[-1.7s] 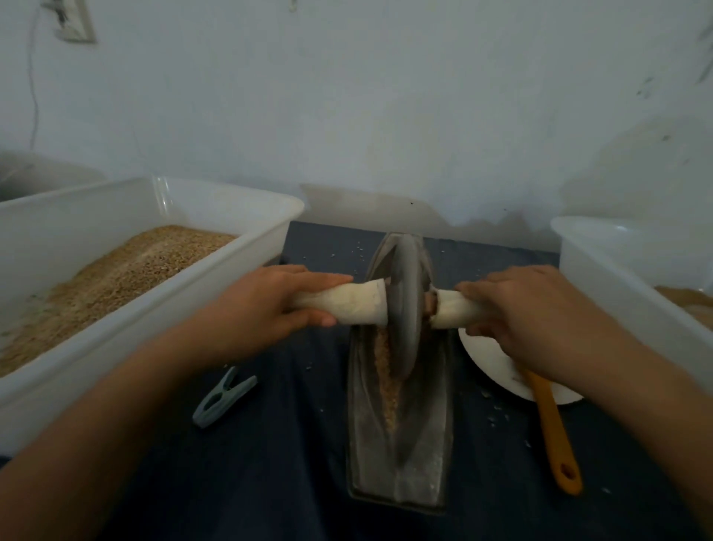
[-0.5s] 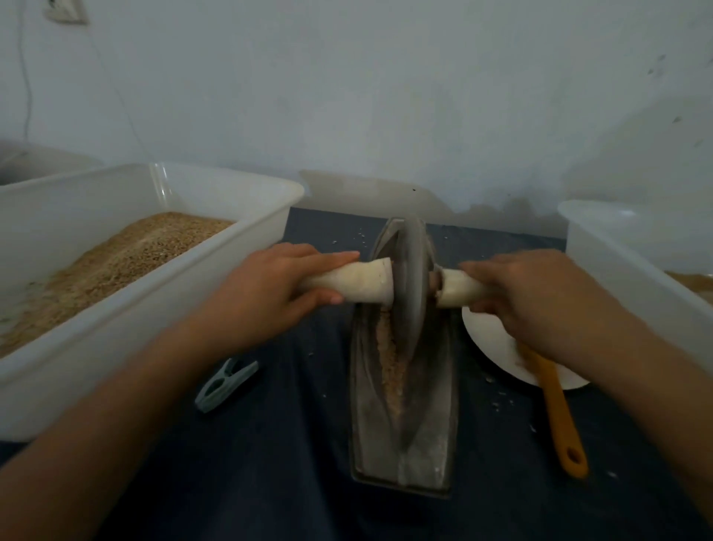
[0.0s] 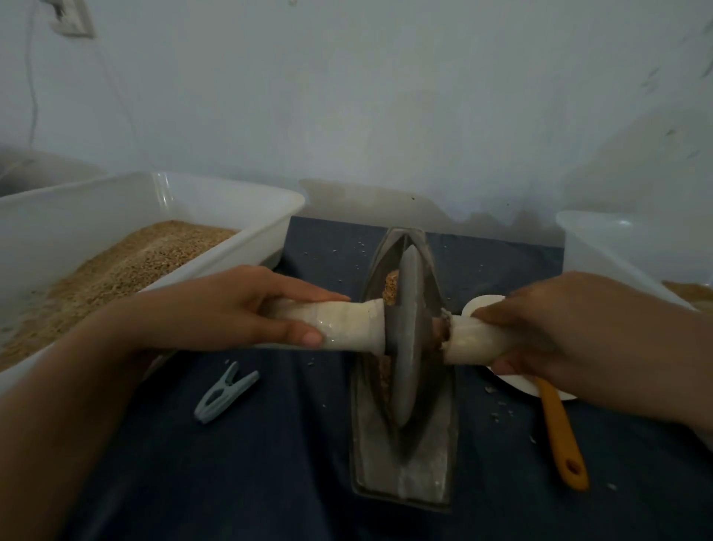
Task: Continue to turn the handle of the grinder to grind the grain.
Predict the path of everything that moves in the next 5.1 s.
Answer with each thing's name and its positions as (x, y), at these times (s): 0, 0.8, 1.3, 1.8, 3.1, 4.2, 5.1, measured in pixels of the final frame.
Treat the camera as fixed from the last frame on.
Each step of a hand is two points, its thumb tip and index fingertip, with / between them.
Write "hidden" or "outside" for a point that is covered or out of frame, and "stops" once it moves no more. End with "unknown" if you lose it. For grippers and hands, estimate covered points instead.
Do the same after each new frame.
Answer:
metal grinding wheel with white handles: (409, 332) (411, 334) (411, 305) (407, 290) (413, 338) (413, 291) (408, 306)
left hand: (320, 343)/(363, 300) (324, 341)/(365, 296) (340, 319)/(365, 267) (340, 302)/(357, 252) (319, 344)/(365, 300) (342, 301)/(360, 249) (339, 317)/(362, 269)
right hand: (462, 347)/(445, 309) (466, 346)/(443, 301) (451, 315)/(435, 285) (457, 295)/(438, 258) (467, 357)/(436, 298) (457, 300)/(441, 252) (449, 315)/(430, 280)

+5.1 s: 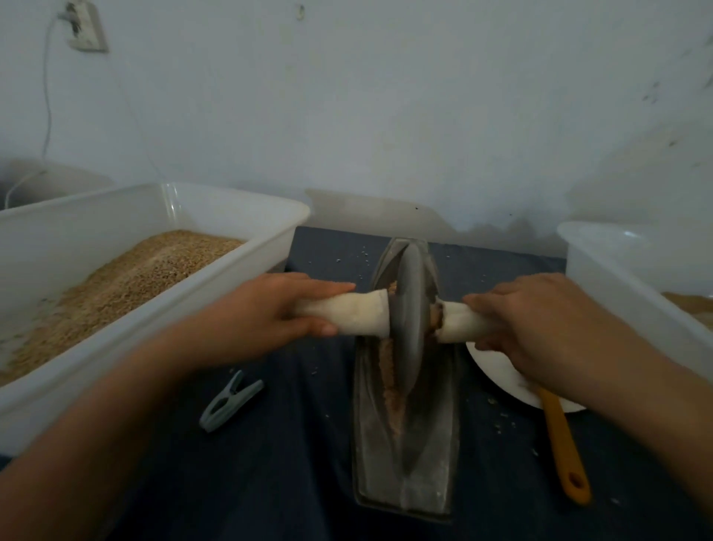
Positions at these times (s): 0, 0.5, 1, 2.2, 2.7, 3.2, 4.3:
metal grinding wheel with white handles: (411, 317) (412, 297) (419, 350) (414, 312) (410, 305) (415, 348) (414, 301)
left hand: (342, 327)/(366, 280) (345, 308)/(361, 255) (332, 355)/(372, 303) (346, 322)/(370, 272) (346, 316)/(365, 264) (332, 353)/(367, 300) (347, 311)/(365, 255)
right hand: (451, 326)/(432, 291) (459, 301)/(441, 257) (469, 368)/(441, 312) (455, 322)/(437, 293) (454, 307)/(434, 274) (467, 362)/(450, 323) (456, 305)/(440, 265)

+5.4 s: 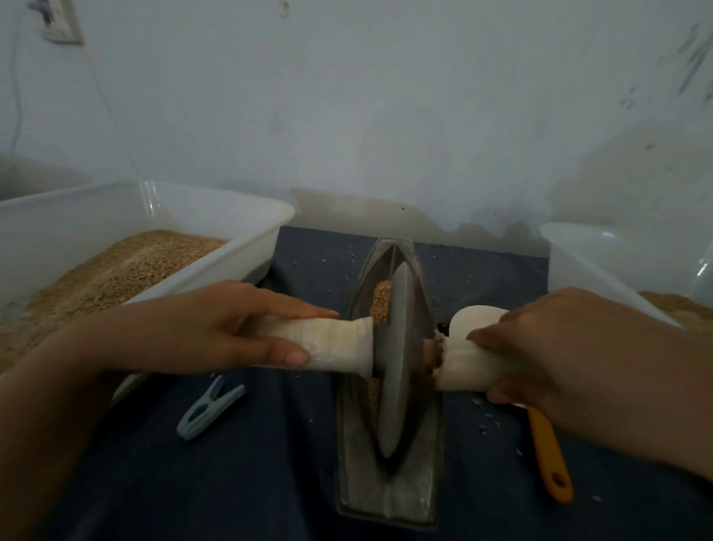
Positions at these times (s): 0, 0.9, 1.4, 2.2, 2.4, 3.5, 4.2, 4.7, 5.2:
metal grinding wheel with white handles: (399, 354) (397, 335) (395, 341) (396, 348) (399, 325) (395, 331) (396, 325) (401, 301) (398, 338)
left hand: (305, 363)/(347, 315) (323, 340)/(356, 291) (307, 350)/(347, 298) (308, 355)/(350, 306) (325, 332)/(355, 277) (316, 345)/(350, 294) (321, 337)/(350, 288) (329, 310)/(346, 259) (326, 348)/(356, 298)
right hand: (448, 369)/(426, 321) (443, 341)/(428, 315) (442, 349)/(428, 316) (448, 364)/(436, 326) (447, 332)/(429, 303) (443, 342)/(429, 315) (441, 334)/(424, 306) (443, 305)/(426, 261) (442, 348)/(422, 307)

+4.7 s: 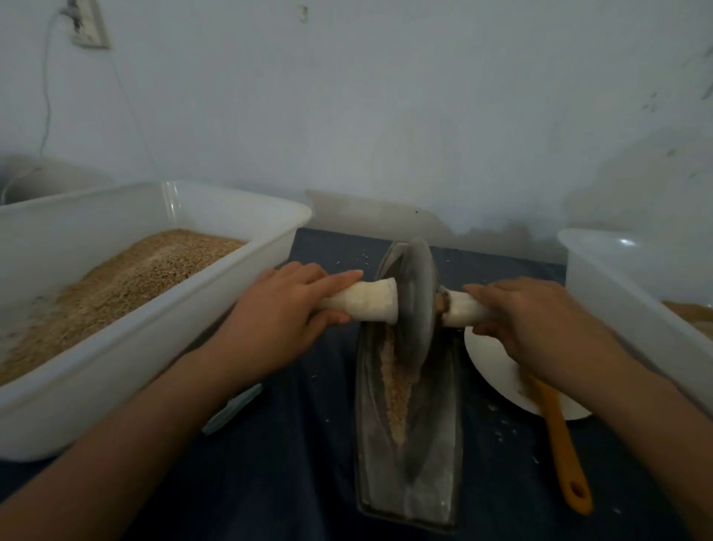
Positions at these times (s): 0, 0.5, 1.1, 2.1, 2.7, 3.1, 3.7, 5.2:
metal grinding wheel with white handles: (418, 305) (416, 341) (417, 356) (412, 307) (412, 336) (413, 333) (414, 315) (412, 327)
left hand: (347, 311)/(364, 262) (346, 349)/(376, 301) (325, 364)/(371, 313) (344, 318)/(363, 269) (335, 348)/(369, 303) (338, 345)/(368, 296) (345, 328)/(371, 279) (341, 338)/(369, 291)
right hand: (459, 310)/(443, 266) (459, 353)/(440, 311) (465, 377)/(445, 325) (455, 312)/(439, 274) (455, 341)/(435, 314) (454, 342)/(441, 316) (452, 323)/(435, 288) (455, 334)/(442, 311)

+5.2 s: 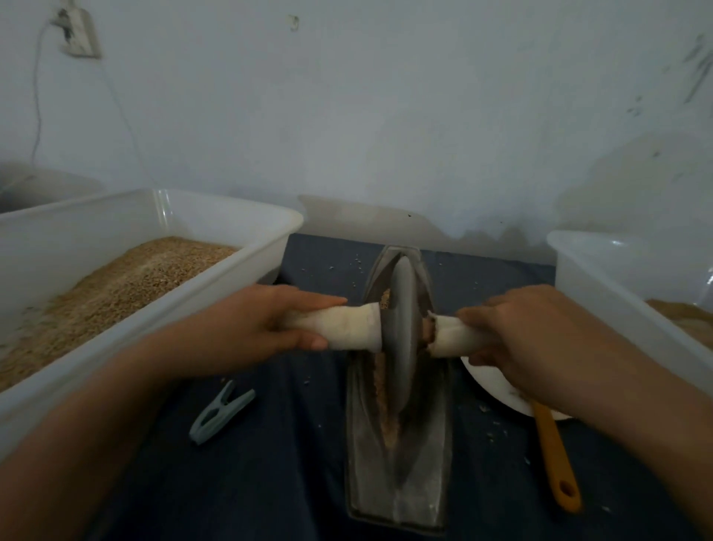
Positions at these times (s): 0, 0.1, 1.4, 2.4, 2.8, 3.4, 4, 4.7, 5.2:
metal grinding wheel with white handles: (402, 330) (404, 349) (403, 330) (402, 352) (402, 325) (403, 309) (404, 310) (401, 311) (407, 357)
left hand: (331, 343)/(359, 295) (319, 361)/(360, 313) (331, 344)/(359, 294) (318, 362)/(362, 317) (333, 339)/(359, 290) (335, 322)/(355, 271) (337, 322)/(356, 273) (337, 325)/(354, 277) (325, 363)/(361, 316)
right hand: (445, 337)/(432, 314) (450, 362)/(439, 330) (443, 337)/(425, 307) (448, 366)/(427, 325) (444, 330)/(426, 301) (442, 314)/(426, 273) (444, 312)/(426, 271) (444, 310)/(426, 271) (452, 376)/(430, 322)

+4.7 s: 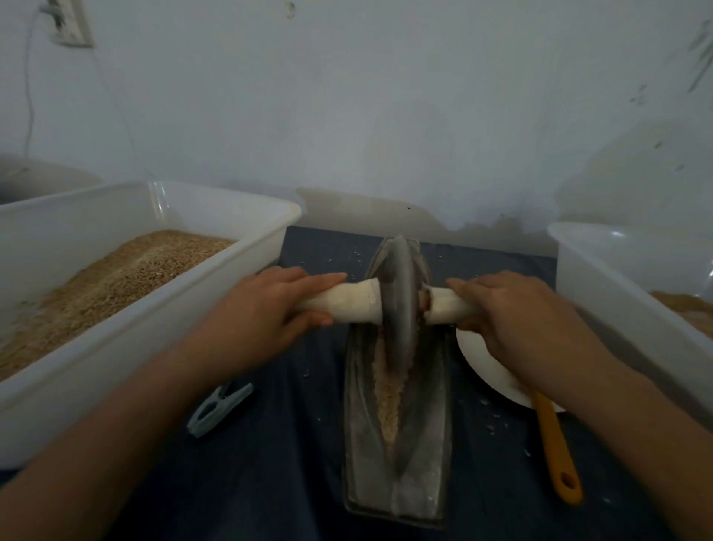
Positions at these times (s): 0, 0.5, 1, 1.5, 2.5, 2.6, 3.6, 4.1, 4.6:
metal grinding wheel with white handles: (401, 303) (407, 349) (401, 326) (401, 302) (405, 349) (406, 352) (396, 302) (400, 339) (403, 337)
left hand: (336, 318)/(353, 269) (323, 356)/(361, 308) (327, 339)/(358, 289) (334, 318)/(355, 268) (322, 358)/(360, 314) (318, 360)/(362, 315) (332, 319)/(351, 275) (319, 349)/(355, 315) (324, 345)/(358, 304)
right hand: (445, 303)/(426, 263) (453, 368)/(431, 314) (442, 333)/(426, 302) (444, 299)/(426, 257) (449, 364)/(431, 322) (452, 368)/(425, 321) (449, 299)/(426, 247) (446, 348)/(430, 316) (447, 350)/(433, 317)

